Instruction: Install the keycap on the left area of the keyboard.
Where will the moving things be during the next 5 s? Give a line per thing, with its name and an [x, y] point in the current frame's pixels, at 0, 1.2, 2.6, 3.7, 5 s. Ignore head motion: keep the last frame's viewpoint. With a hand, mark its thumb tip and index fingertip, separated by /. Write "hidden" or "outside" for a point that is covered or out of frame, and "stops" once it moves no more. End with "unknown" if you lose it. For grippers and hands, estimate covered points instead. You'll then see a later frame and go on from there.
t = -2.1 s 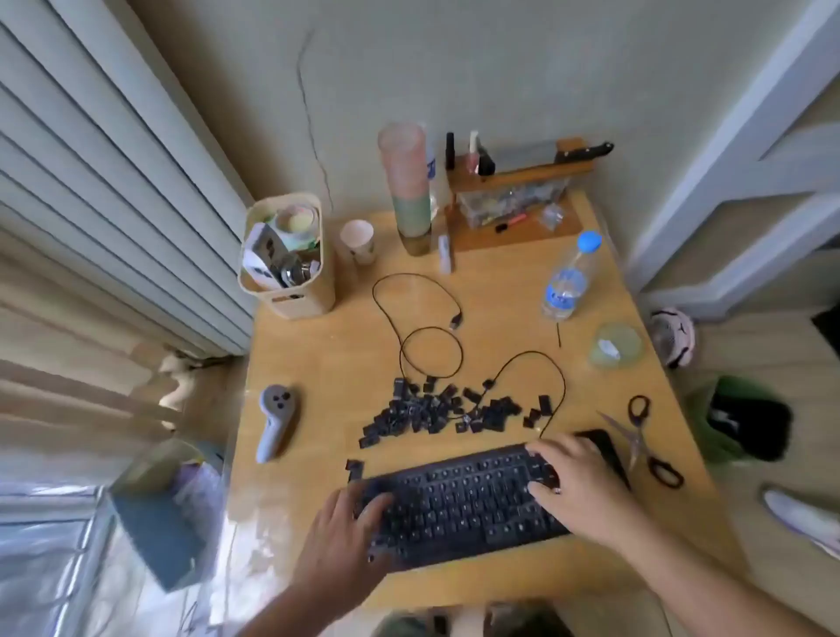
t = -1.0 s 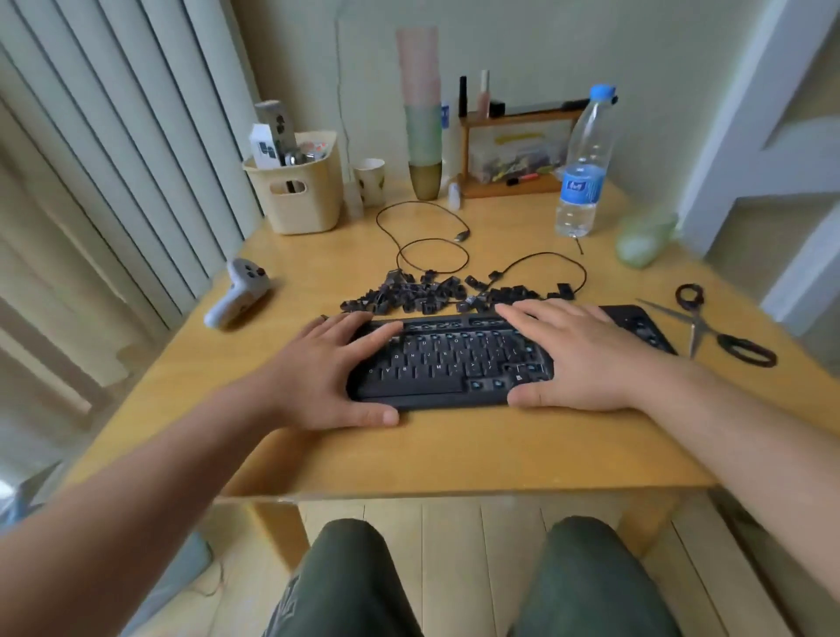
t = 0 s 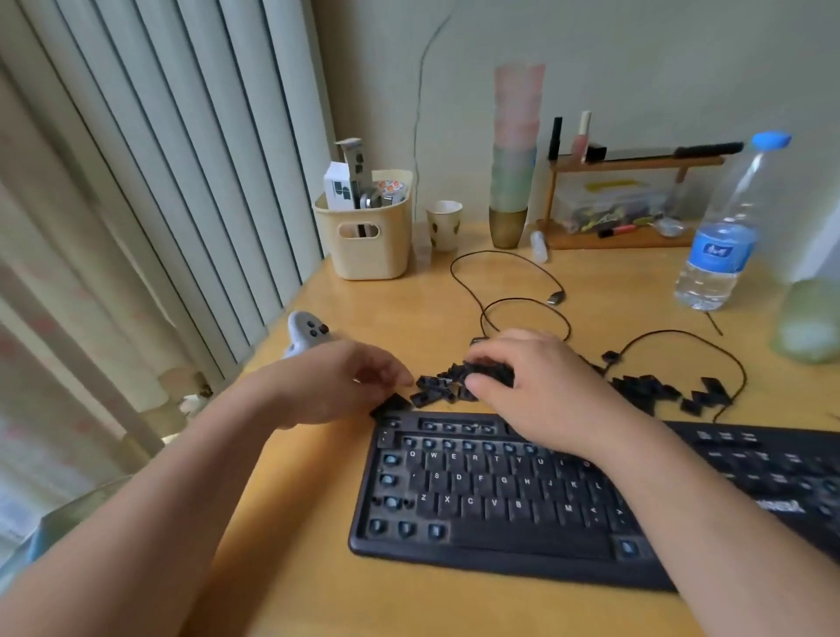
black Ctrl keycap: [390, 406] [414, 356] [443, 377] hidden [373, 525]
left hand: [379, 390]/[409, 383] [404, 343]/[424, 360] [432, 379]/[455, 378] [365, 495]/[367, 477] [368, 507]/[356, 508]
right hand: [468, 370]/[461, 351] [468, 385]/[454, 334] [448, 383]/[449, 367] [349, 527]/[369, 506] [369, 514]/[388, 506]

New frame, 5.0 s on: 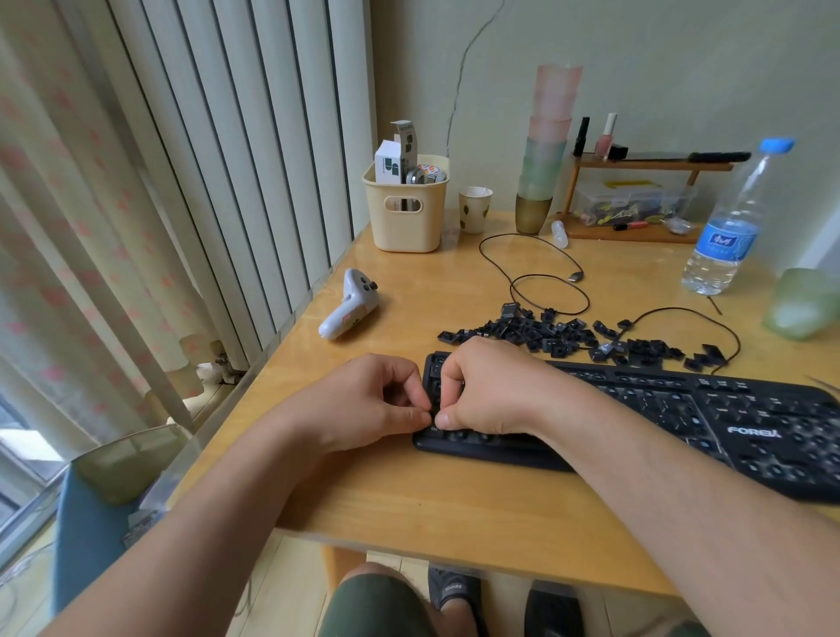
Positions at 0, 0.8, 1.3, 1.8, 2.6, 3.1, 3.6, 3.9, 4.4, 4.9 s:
black Tab keycap: [448, 338] [459, 336] [490, 305] [494, 304] [481, 332] [437, 385] [440, 391] stops
left hand: [428, 416]/[420, 416] [451, 329]/[458, 314] [475, 304]/[487, 323] [484, 285]/[493, 327] [479, 308]/[467, 349] [427, 373]/[423, 379] [435, 385]/[412, 393] [434, 392]/[417, 390] stops
right hand: [430, 420]/[447, 414] [502, 340]/[508, 347] [495, 327]/[486, 289] [496, 321]/[491, 294] [481, 347]/[484, 334] [431, 390]/[439, 382] [429, 393]/[438, 388] [428, 379]/[439, 391] [431, 381]/[454, 386] [459, 364]/[476, 370]

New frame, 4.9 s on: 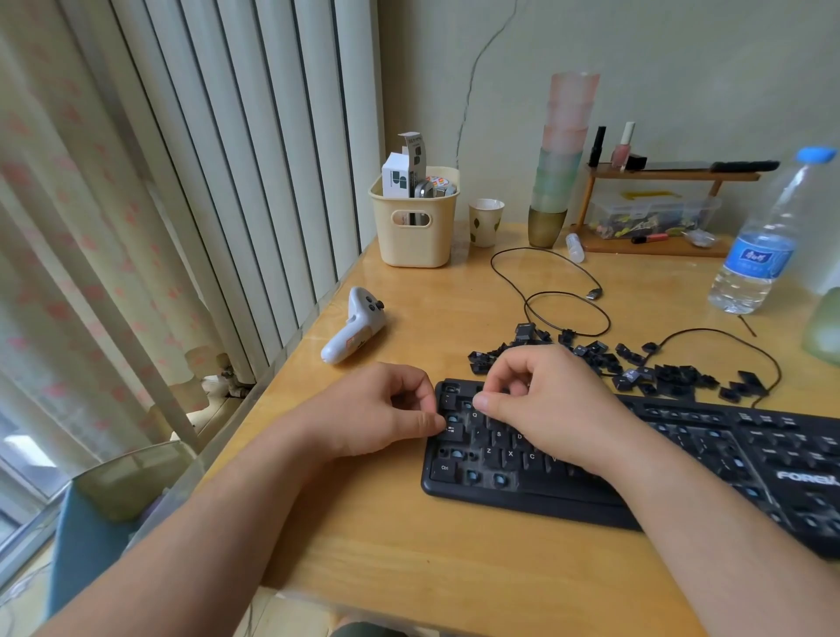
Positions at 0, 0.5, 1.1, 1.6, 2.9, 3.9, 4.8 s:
black Shift keycap: [479, 357] [479, 357] [479, 357] [479, 357] [489, 335] [486, 366] [453, 448]
left hand: [444, 420]/[428, 422] [454, 417]/[423, 420] [454, 422]/[425, 423] [448, 419]/[414, 420] [463, 330]/[471, 353] [467, 338]/[464, 363] [451, 440]/[430, 419]
right hand: [472, 396]/[491, 404] [454, 410]/[477, 421] [450, 412]/[476, 424] [450, 416]/[477, 428] [516, 352]/[510, 299] [490, 380]/[495, 373] [452, 456]/[459, 440]

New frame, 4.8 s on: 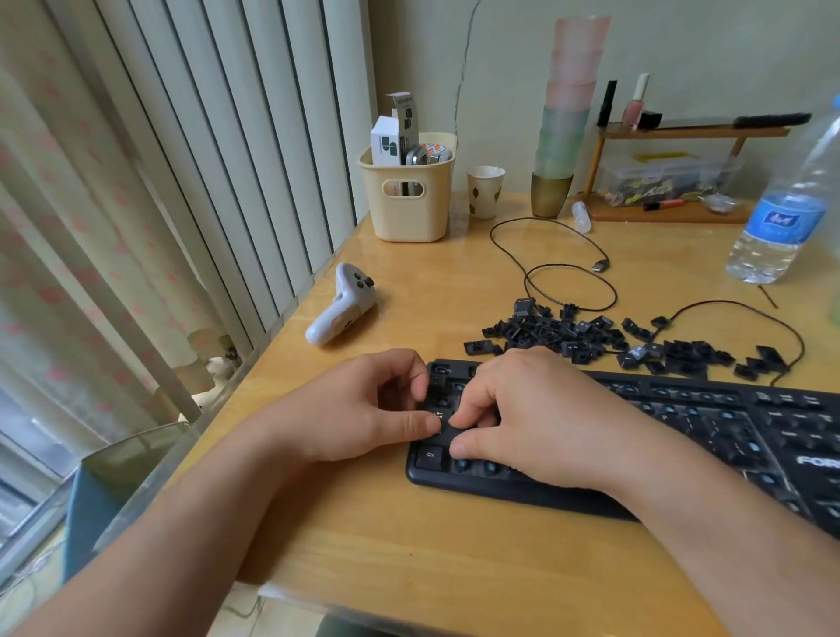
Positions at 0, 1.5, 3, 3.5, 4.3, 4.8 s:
black Caps Lock keycap: [479, 348] [479, 348] [499, 319] [484, 313] [438, 389] [440, 397]
left hand: [437, 426]/[416, 403] [429, 372]/[431, 373] [503, 336]/[487, 286] [479, 325]/[480, 305] [434, 397]/[431, 385] [436, 401]/[437, 390]
right hand: [438, 443]/[446, 425] [528, 324]/[541, 332] [511, 329]/[511, 310] [497, 335]/[495, 312] [471, 372]/[453, 366] [467, 377]/[452, 370]

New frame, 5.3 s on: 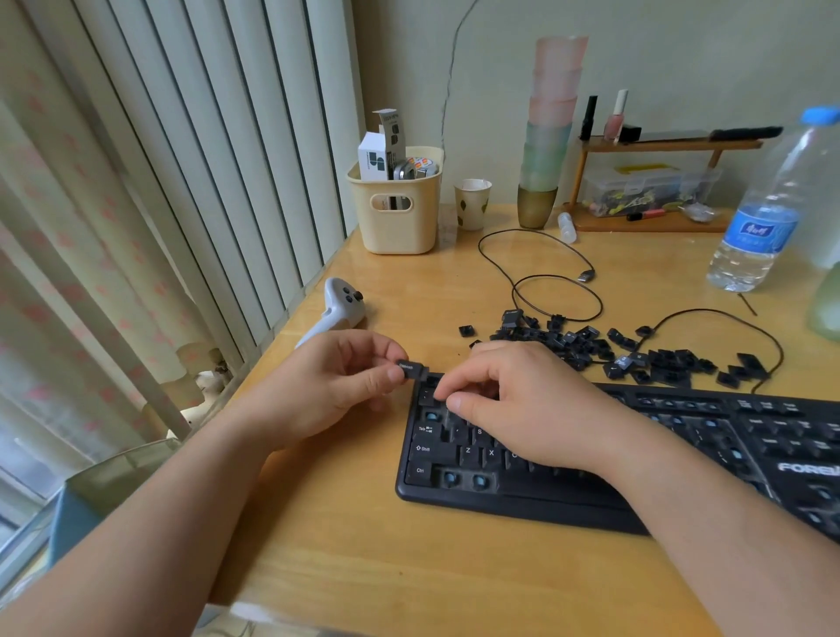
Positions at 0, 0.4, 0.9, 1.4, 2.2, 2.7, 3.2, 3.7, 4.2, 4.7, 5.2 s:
black Tab keycap: [427, 431] [424, 431] [424, 428] [426, 413] stops
black Caps Lock keycap: [411, 370] [412, 364] [421, 375] [416, 373] [404, 368] [404, 370] [406, 371] [405, 371] [423, 391] [428, 416] [429, 419]
left hand: [401, 375]/[402, 368] [397, 366]/[400, 367] [407, 372]/[407, 372] [405, 371]/[407, 371] [393, 373]/[392, 364] [393, 374]/[392, 365] [395, 375]/[395, 366] [394, 376]/[394, 367] [409, 392]/[406, 389] [414, 419]/[410, 405] [418, 411]/[415, 408]
right hand: [448, 392]/[430, 395] [429, 433]/[391, 422] [403, 443]/[410, 428] [417, 414]/[421, 413] [414, 412]/[417, 407] [416, 411]/[419, 408] [426, 406]/[424, 411] [427, 412]/[424, 416] [459, 354]/[458, 360] [419, 430]/[419, 407] [425, 428]/[430, 414]

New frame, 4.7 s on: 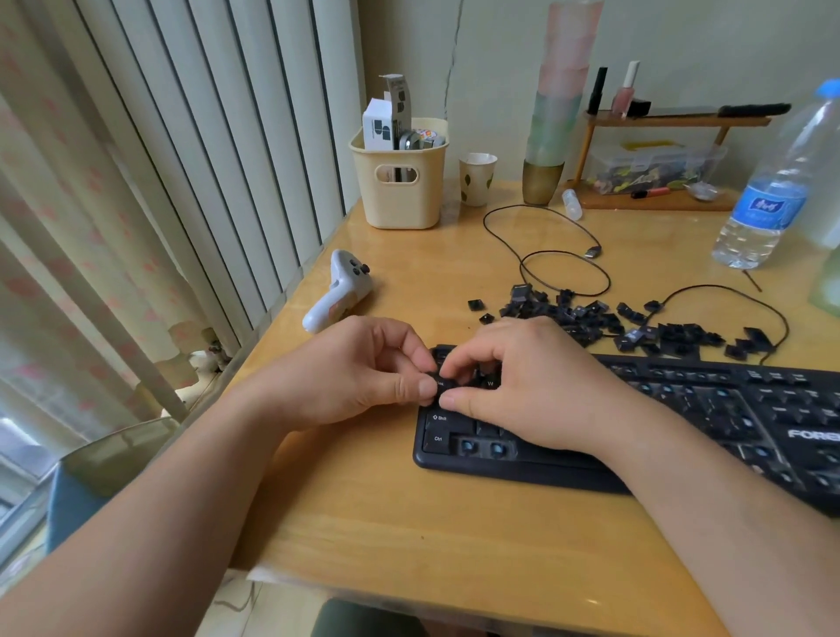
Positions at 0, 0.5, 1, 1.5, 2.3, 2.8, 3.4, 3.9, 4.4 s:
small black keycap: [476, 305] [476, 305] [476, 305] [476, 305] [476, 305] [476, 305] [492, 310] [505, 314] [535, 299]
left hand: [432, 388]/[426, 375] [434, 381]/[430, 379] [435, 390]/[429, 390] [434, 391]/[432, 390] [433, 396]/[426, 396] [445, 395]/[422, 384] [502, 313]/[504, 307] [495, 308]/[499, 307] [522, 295]/[541, 308]
right hand: [438, 399]/[436, 377] [442, 397]/[446, 384] [443, 397]/[448, 395] [444, 398]/[449, 401] [438, 391]/[465, 394] [465, 343]/[488, 352] [564, 314]/[569, 324] [565, 307]/[568, 313] [540, 314]/[534, 285]

